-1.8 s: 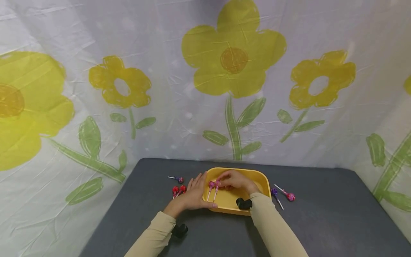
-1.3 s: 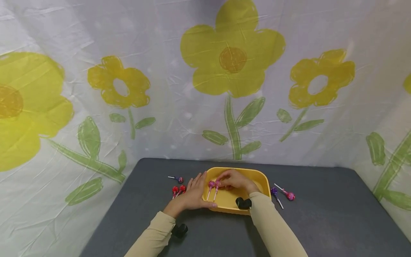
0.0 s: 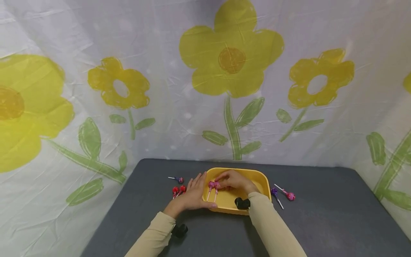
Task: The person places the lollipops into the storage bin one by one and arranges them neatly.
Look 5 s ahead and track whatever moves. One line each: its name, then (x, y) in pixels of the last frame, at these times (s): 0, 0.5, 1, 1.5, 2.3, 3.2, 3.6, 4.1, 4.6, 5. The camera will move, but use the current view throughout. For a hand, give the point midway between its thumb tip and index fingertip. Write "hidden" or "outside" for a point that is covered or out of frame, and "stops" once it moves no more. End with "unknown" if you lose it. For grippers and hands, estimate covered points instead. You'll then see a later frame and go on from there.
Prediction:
right hand: (212, 184) (213, 183) (217, 179) (225, 172) (258, 164) (284, 178) (287, 187) (285, 191) (284, 193) (284, 194)

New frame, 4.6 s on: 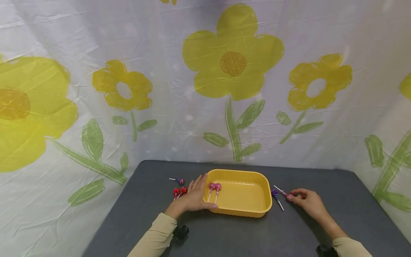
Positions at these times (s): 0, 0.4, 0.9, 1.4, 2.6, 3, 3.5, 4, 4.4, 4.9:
pink lollipop: (287, 196) (287, 195) (290, 192) (291, 187) (286, 195) (282, 191) (276, 183) (264, 176) (255, 172) (243, 170)
right hand: (284, 194) (284, 196) (287, 192) (288, 185) (281, 191) (276, 188) (272, 180) (260, 173) (251, 170) (239, 167)

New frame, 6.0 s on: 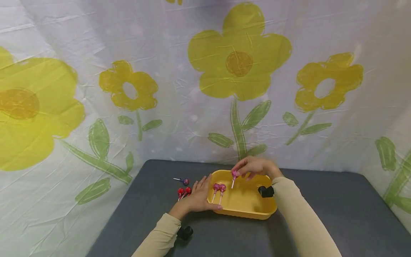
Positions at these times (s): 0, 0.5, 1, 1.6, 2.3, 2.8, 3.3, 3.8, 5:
pink lollipop: (234, 176) (232, 182) (231, 185) (229, 189) stops
right hand: (230, 173) (228, 179) (227, 183) (225, 187) stops

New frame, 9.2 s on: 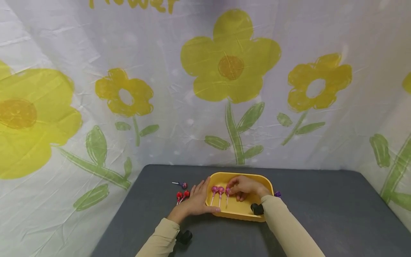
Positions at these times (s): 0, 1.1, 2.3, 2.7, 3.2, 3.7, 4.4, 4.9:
right hand: (224, 191) (254, 181) (278, 188) (276, 191) (273, 193) (272, 194) (274, 194) (277, 187)

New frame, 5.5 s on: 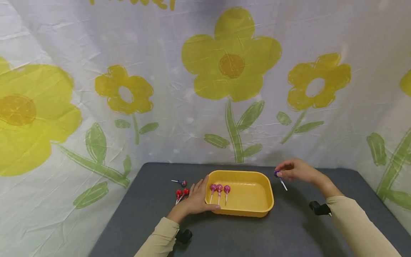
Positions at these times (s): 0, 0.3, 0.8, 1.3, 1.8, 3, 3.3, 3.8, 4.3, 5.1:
purple lollipop: (279, 176) (272, 173) (255, 167) (243, 169) (237, 178) (234, 191) stops
right hand: (272, 172) (264, 168) (248, 164) (237, 166) (231, 175) (229, 187) stops

